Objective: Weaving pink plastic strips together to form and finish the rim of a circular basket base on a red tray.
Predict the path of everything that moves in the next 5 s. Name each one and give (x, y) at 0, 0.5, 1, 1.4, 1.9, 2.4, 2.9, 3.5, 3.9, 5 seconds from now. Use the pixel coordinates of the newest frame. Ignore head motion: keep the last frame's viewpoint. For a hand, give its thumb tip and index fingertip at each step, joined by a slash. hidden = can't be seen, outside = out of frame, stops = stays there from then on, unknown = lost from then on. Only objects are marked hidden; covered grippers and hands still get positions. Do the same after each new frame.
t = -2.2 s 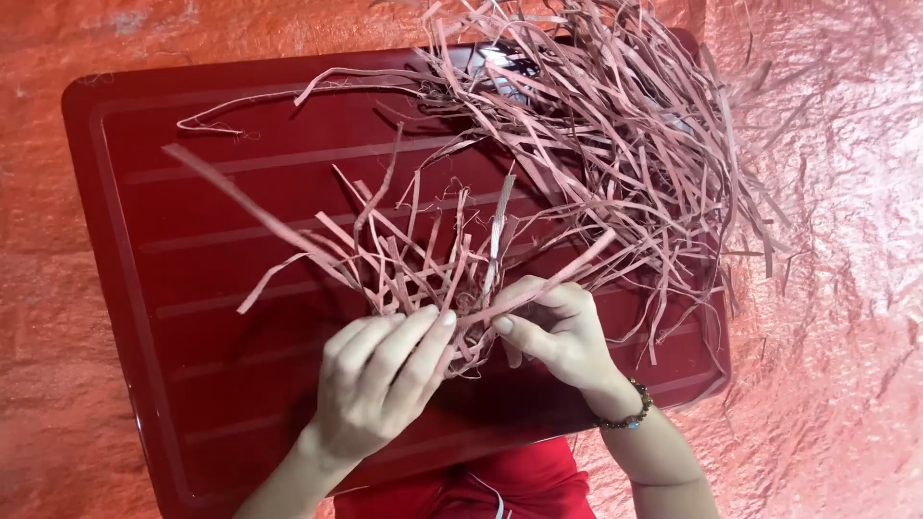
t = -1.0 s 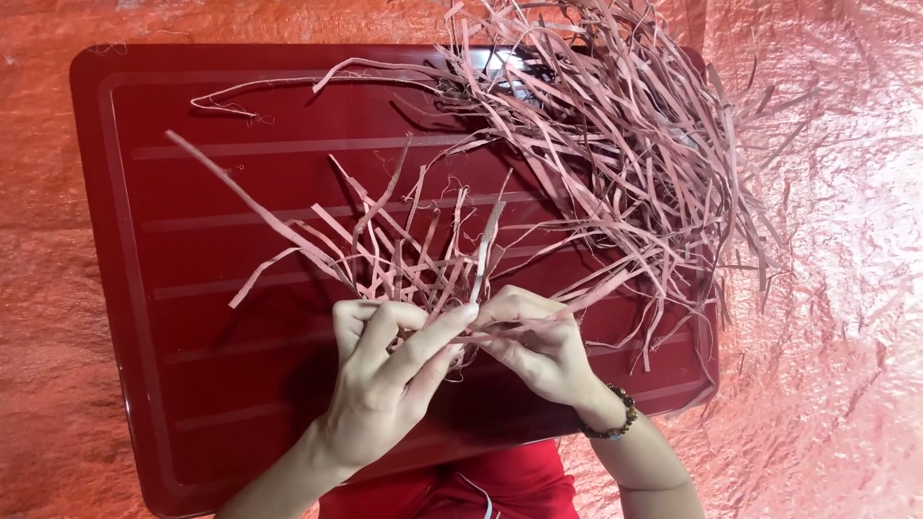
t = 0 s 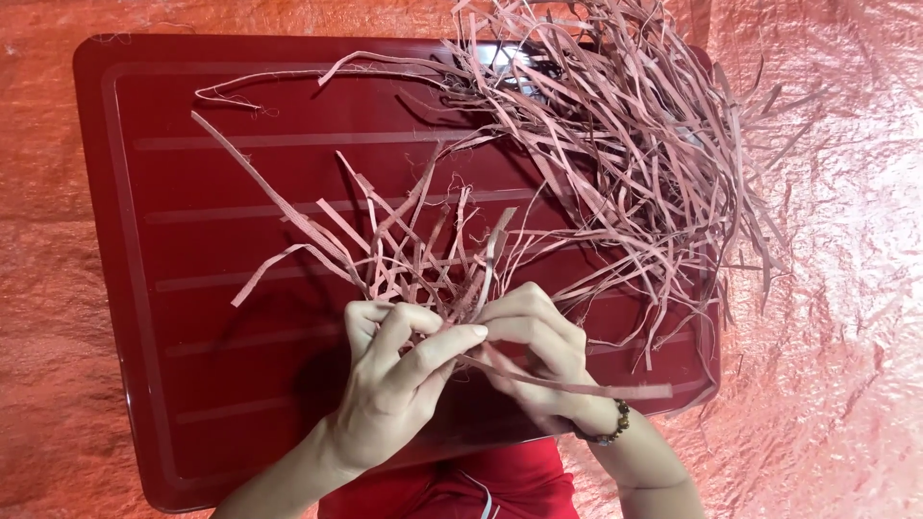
left hand: (465, 340)/(476, 329) (485, 357)/(490, 361) (463, 361)/(478, 352) (466, 351)/(492, 339) (461, 352)/(462, 347) (468, 345)/(471, 342) (456, 340)/(462, 330) (462, 348)/(474, 332) (457, 334)/(467, 327) (456, 348)/(459, 347)
right hand: (483, 348)/(477, 334) (484, 344)/(475, 333) (494, 346)/(488, 345) (495, 333)/(485, 331) (479, 343)/(475, 339) (495, 328)/(523, 311) (496, 334)/(520, 324) (492, 334)/(485, 328) (483, 337)/(479, 314) (485, 334)/(487, 340)

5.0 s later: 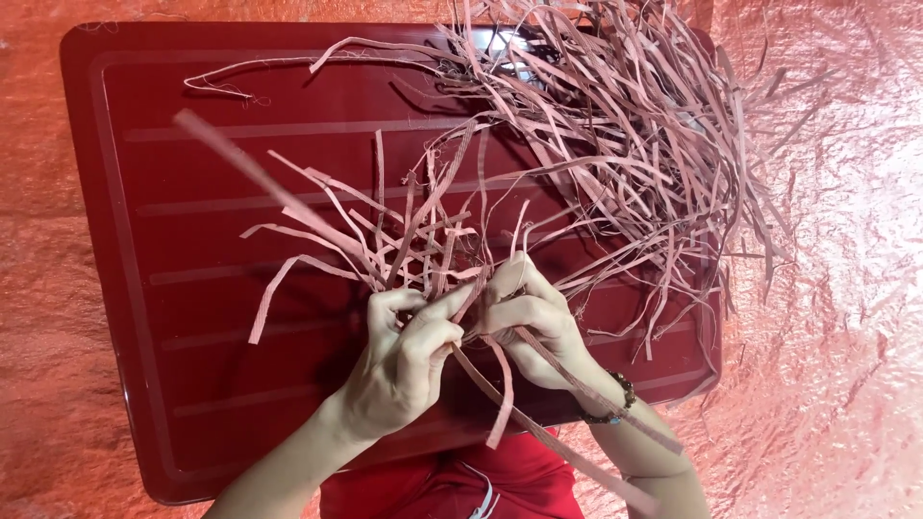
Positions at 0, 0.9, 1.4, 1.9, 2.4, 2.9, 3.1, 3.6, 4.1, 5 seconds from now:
partly woven pink strip basket: (428, 274) (411, 264) (400, 265) (418, 266) (441, 271) (440, 274) (429, 266) (433, 268) stops
left hand: (451, 338)/(454, 337) (449, 327)/(461, 355) (446, 301)/(449, 285) (482, 301)/(479, 271) (468, 293)/(472, 289) (465, 310)/(465, 318) (459, 293)/(461, 299) (459, 300)/(484, 300) (456, 300)/(476, 313) (502, 410)/(469, 326)
right hand: (481, 324)/(482, 329) (487, 312)/(488, 312) (486, 306)/(478, 306) (524, 287)/(537, 273) (552, 284)/(589, 272) (522, 262)/(543, 238) (521, 255)/(528, 241) (488, 300)/(489, 273) (497, 292)/(494, 284) (504, 307)/(496, 304)

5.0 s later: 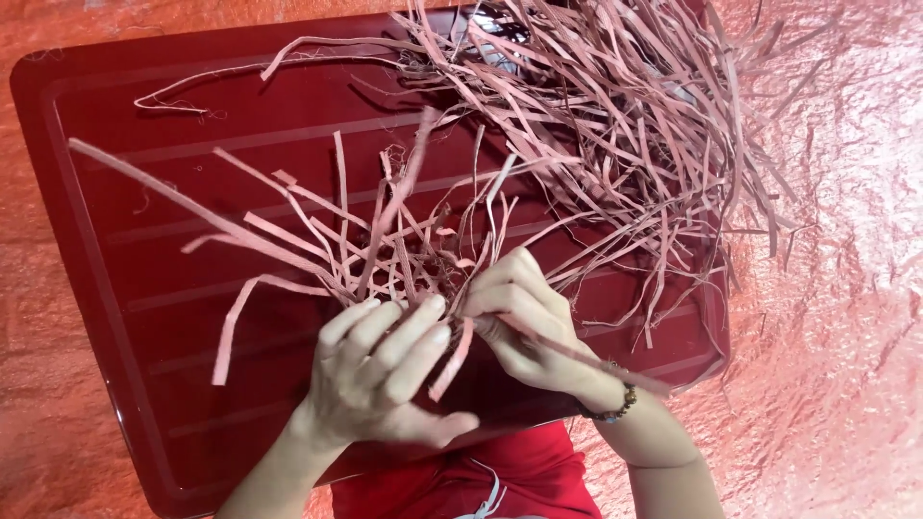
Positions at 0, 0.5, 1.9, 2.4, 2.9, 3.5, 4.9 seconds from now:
partly woven pink strip basket: (402, 280) (379, 284) (420, 294) (397, 293) (389, 293) (405, 287) (445, 295)
left hand: (481, 423)/(438, 339) (438, 327)/(434, 299) (420, 341)/(412, 325) (423, 333)/(377, 300) (409, 329)/(399, 311) (445, 319)/(440, 302) (463, 366)/(392, 316)
right hand: (473, 317)/(466, 313) (445, 349)/(432, 353) (485, 307)/(494, 299) (455, 332)/(453, 322) (440, 343)/(447, 333) (484, 289)/(489, 280) (506, 311)/(526, 289)

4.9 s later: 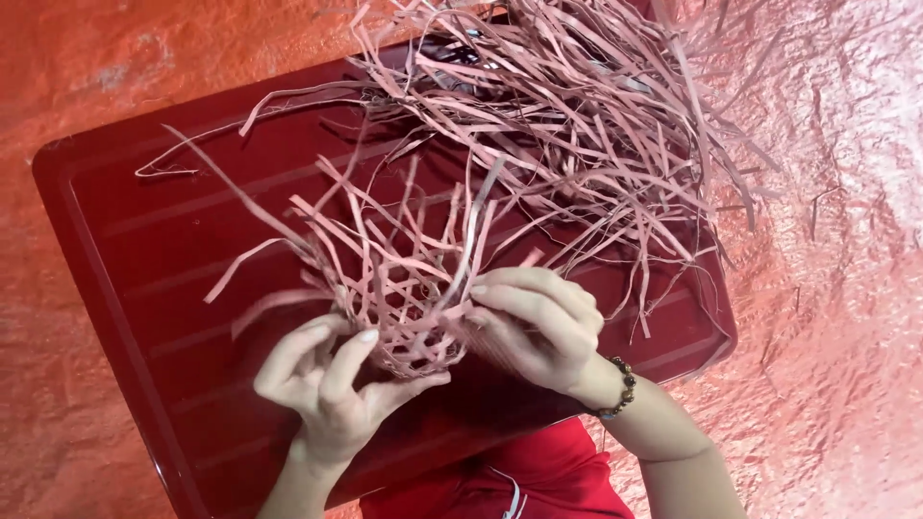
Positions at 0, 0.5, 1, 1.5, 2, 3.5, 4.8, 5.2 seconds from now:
partly woven pink strip basket: (405, 308) (395, 298) (380, 310) (375, 303) (375, 303) (381, 315) (366, 301) (385, 343)
left hand: (438, 374)/(360, 334) (435, 353)/(400, 311) (372, 317)/(382, 316) (365, 305)/(379, 307) (399, 320)/(397, 310) (410, 350)/(417, 341) (393, 322)/(388, 322) (348, 360)/(332, 357)
right hand: (461, 317)/(476, 294) (447, 315)/(462, 302) (446, 322)/(458, 307) (440, 296)/(435, 287) (425, 320)/(429, 307) (425, 362)/(424, 347) (456, 347)/(445, 320) (471, 343)/(463, 331)

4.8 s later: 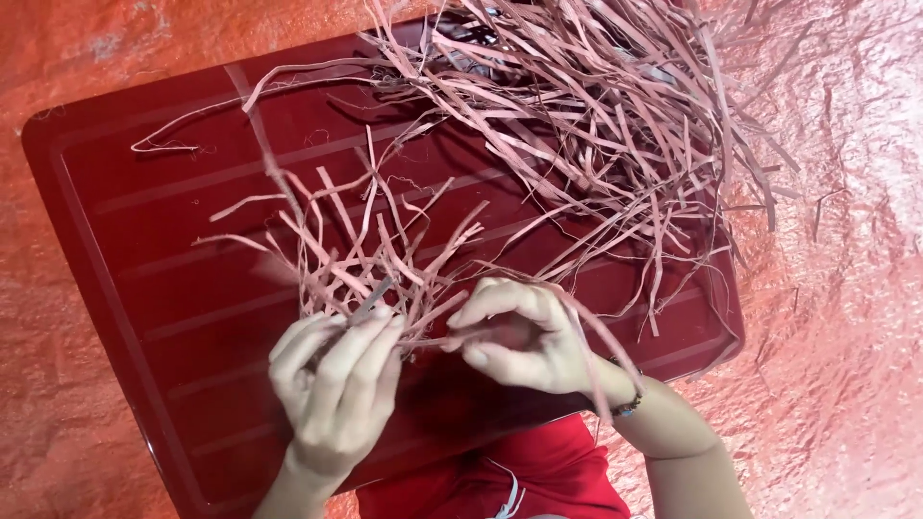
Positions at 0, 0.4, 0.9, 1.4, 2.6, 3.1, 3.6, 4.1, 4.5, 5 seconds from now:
partly woven pink strip basket: (372, 300) (391, 345) (391, 328) (396, 329) (380, 318) (379, 310) (379, 303) (380, 302) (370, 315) (366, 313)
left hand: (398, 321)/(394, 322) (351, 362)/(335, 358) (412, 377)/(398, 353) (433, 372)/(438, 383) (458, 370)/(403, 330) (392, 318)/(397, 308) (425, 327)/(432, 311) (460, 383)/(438, 334) (409, 362)/(375, 356) (402, 372)/(393, 361)
right hand: (465, 352)/(455, 323) (481, 348)/(473, 335) (461, 361)/(447, 348) (457, 368)/(424, 296) (476, 304)/(484, 283) (470, 287)/(489, 293) (449, 313)/(440, 287) (445, 330)/(447, 321) (461, 355)/(427, 353) (446, 359)/(426, 356)

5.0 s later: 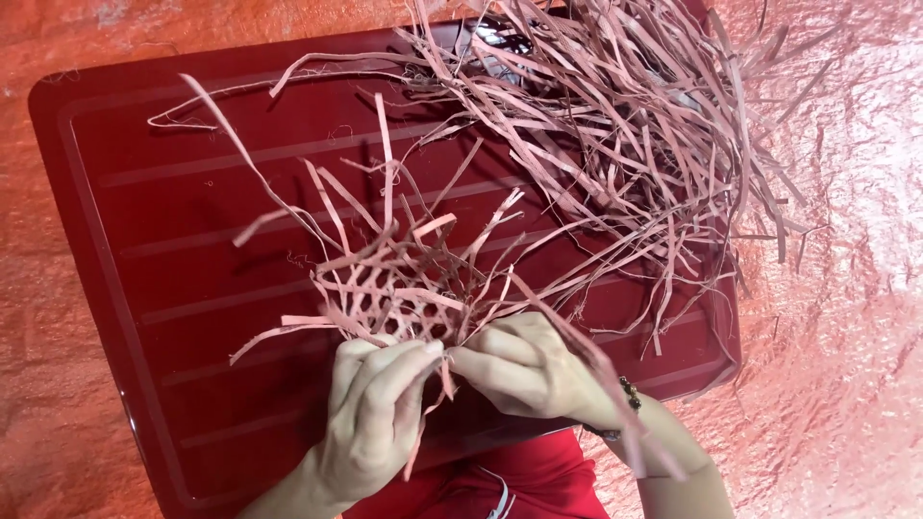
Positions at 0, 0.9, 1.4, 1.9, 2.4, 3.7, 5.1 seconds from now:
partly woven pink strip basket: (395, 303) (391, 349) (414, 343) (425, 301) (421, 304) (432, 298) (429, 294)
left hand: (428, 365)/(424, 353) (379, 366)/(368, 350) (383, 340)/(377, 304) (485, 369)/(448, 319) (417, 315)/(435, 298) (419, 309)/(434, 318) (434, 350)/(438, 312)
right hand: (470, 355)/(452, 351) (459, 387)/(466, 363) (491, 348)/(495, 338) (523, 282)/(530, 301) (500, 293)/(512, 304) (477, 340)/(480, 291) (471, 351)/(473, 371)

